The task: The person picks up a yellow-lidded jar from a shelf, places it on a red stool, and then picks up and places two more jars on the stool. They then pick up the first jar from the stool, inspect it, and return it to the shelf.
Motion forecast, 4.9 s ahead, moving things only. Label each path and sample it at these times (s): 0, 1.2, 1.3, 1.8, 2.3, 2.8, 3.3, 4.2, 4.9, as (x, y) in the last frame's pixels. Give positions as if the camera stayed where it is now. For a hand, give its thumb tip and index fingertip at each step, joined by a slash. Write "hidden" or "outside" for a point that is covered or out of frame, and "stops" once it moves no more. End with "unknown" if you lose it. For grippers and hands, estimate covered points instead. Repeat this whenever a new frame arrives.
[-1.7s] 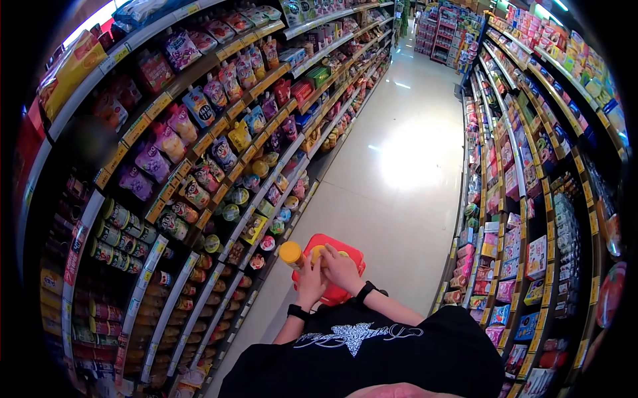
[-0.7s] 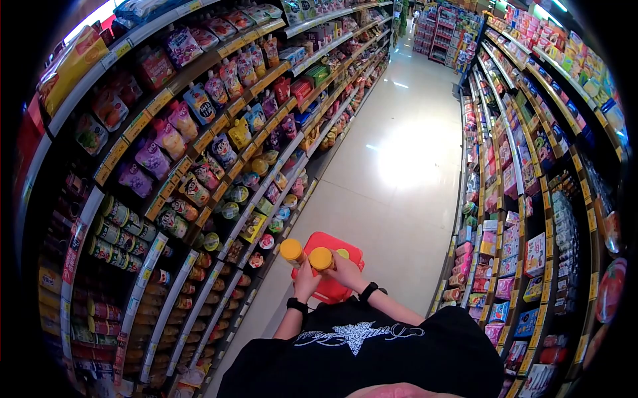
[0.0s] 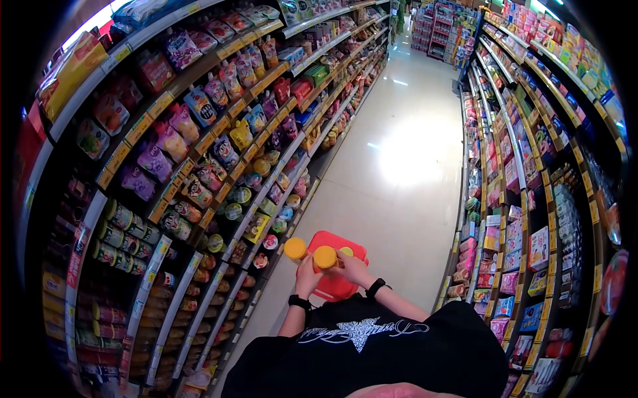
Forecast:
yellow-lidded jar: (325, 259) (345, 278) (347, 280) (362, 289) (413, 306) (393, 339) outside outside (129, 336)
left hand: (321, 271)/(316, 254) (345, 303)/(326, 266) (349, 306)/(328, 269) (366, 316)/(343, 276) (415, 331)/(396, 295) (398, 360)/(373, 334) outside outside (135, 347)/(124, 342)
right hand: (329, 269)/(333, 248) (358, 297)/(363, 266) (359, 299)/(364, 269) (381, 312)/(380, 279) (431, 328)/(431, 292) (412, 355)/(403, 322) outside/(270, 397) outside (130, 339)/(122, 324)

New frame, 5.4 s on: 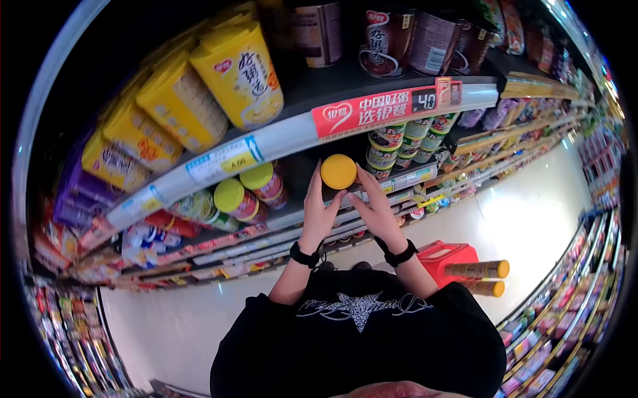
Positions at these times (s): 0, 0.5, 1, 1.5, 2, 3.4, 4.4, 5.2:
yellow-lidded jar: (339, 174) (348, 171) stops
yellow-lidded jar: (497, 269) (497, 269) (497, 269) (497, 269) (497, 269) (500, 268) (523, 335) (451, 364)
left hand: (340, 193)/(321, 162) (345, 193)/(337, 163) (401, 240)/(390, 192) (474, 329)/(491, 305) (496, 351)/(511, 337) (494, 274)/(501, 261) (517, 347)/(527, 326) (446, 382)/(444, 360)
right hand: (350, 197)/(357, 164) (347, 208)/(364, 185) (413, 265)/(425, 250) (480, 344)/(484, 334) (489, 366)/(490, 357) (496, 275)/(506, 270) (517, 347)/(531, 329) (448, 378)/(460, 352)

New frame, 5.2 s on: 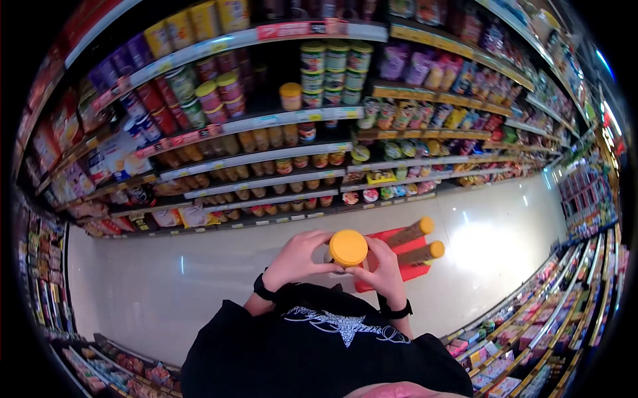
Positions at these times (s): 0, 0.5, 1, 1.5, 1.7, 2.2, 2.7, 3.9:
yellow-lidded jar: (348, 249) (229, 207) (227, 170) (278, 98) (289, 86) (288, 80) stops
left hand: (341, 270)/(337, 236) (221, 227)/(214, 197) (219, 183)/(211, 161) (276, 107)/(268, 88) (286, 96)/(278, 77) (286, 85)/(279, 74) (279, 101)/(272, 77) (389, 243)/(399, 243)
right hand: (346, 270)/(359, 238) (229, 227)/(235, 195) (230, 186)/(237, 158) (284, 108)/(288, 86) (293, 95)/(299, 73) (290, 92)/(300, 71) (280, 110)/(299, 92) (386, 267)/(397, 260)

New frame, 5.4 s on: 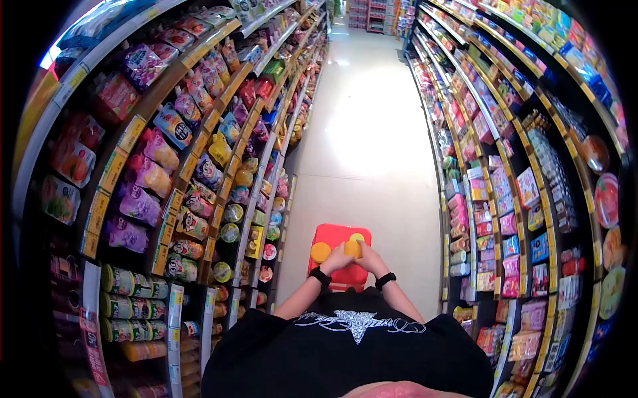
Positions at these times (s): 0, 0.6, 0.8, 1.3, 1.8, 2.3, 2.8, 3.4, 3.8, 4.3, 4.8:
yellow-lidded jar: (352, 249) (364, 237) (380, 221) (406, 252) outside outside outside (174, 396) (148, 375) (123, 357) (126, 357)
left hand: (352, 255)/(347, 243) (363, 235)/(356, 230) (383, 232)/(367, 217) (415, 276)/(382, 250) outside outside outside outside (163, 384)/(146, 381) (130, 362)/(119, 357) (134, 361)/(121, 350)
right hand: (351, 260)/(359, 239) (367, 250)/(366, 228) (386, 237)/(376, 213) (427, 270)/(397, 235) outside/(357, 396) outside outside outside/(166, 380) (168, 382)/(143, 365) (142, 378)/(119, 355) (142, 379)/(123, 365)

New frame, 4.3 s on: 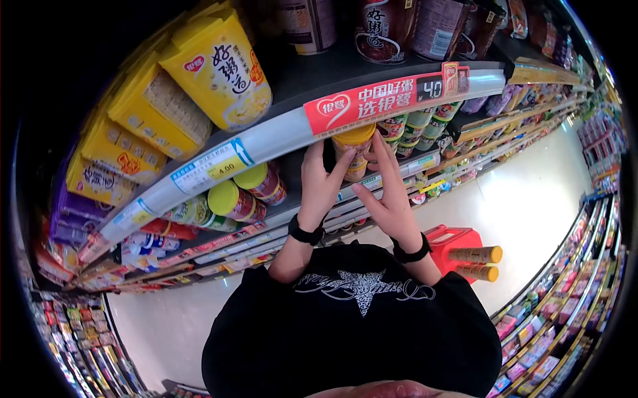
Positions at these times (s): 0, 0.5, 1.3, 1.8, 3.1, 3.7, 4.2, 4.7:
yellow-lidded jar: (490, 255) (490, 255) (490, 255) (494, 253) (515, 213) (406, 179) (322, 170) (318, 168)
left hand: (351, 152)/(330, 127) (345, 154)/(332, 125) (488, 242)/(499, 229) (494, 251)/(497, 245) (525, 232)/(527, 205) (412, 210)/(393, 177) (319, 198)/(294, 174) (315, 188)/(296, 166)
right hand: (356, 186)/(376, 135) (347, 185)/(359, 146) (486, 243)/(495, 231) (506, 258)/(510, 257) (528, 235)/(540, 222) (422, 207)/(431, 182) (331, 194)/(335, 169) (323, 189)/(328, 168)

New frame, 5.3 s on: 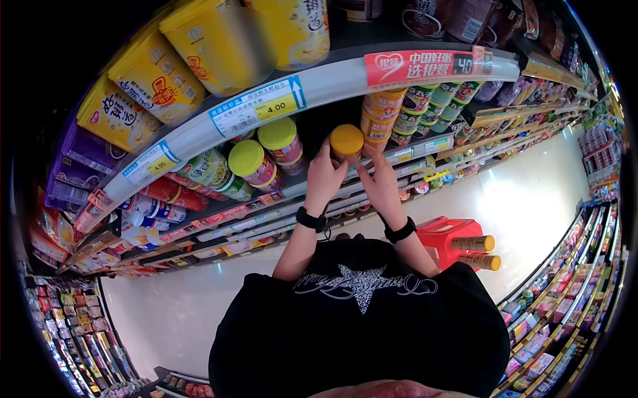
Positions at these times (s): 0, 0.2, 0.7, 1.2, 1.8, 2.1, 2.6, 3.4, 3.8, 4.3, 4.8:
yellow-lidded jar: (484, 243) (484, 243) (484, 243) (484, 243) (484, 243) (484, 244) (508, 231) (490, 159) (409, 143) (350, 132) (346, 125)
left hand: (347, 162)/(330, 134) (353, 164)/(327, 130) (441, 187)/(441, 148) (512, 224)/(518, 201) (492, 237)/(494, 228) (475, 244)/(481, 233) (497, 236)/(504, 220) (484, 178)/(483, 144) (409, 167)/(388, 134) (354, 149)/(329, 125) (348, 142)/(325, 117)
right hand: (359, 165)/(365, 143) (366, 169)/(369, 148) (425, 182)/(431, 164) (500, 213)/(506, 205) (498, 246)/(502, 245) (483, 249)/(490, 249) (508, 241)/(517, 237) (488, 179)/(502, 154) (417, 169)/(427, 133) (358, 167)/(373, 126) (356, 167)/(368, 128)

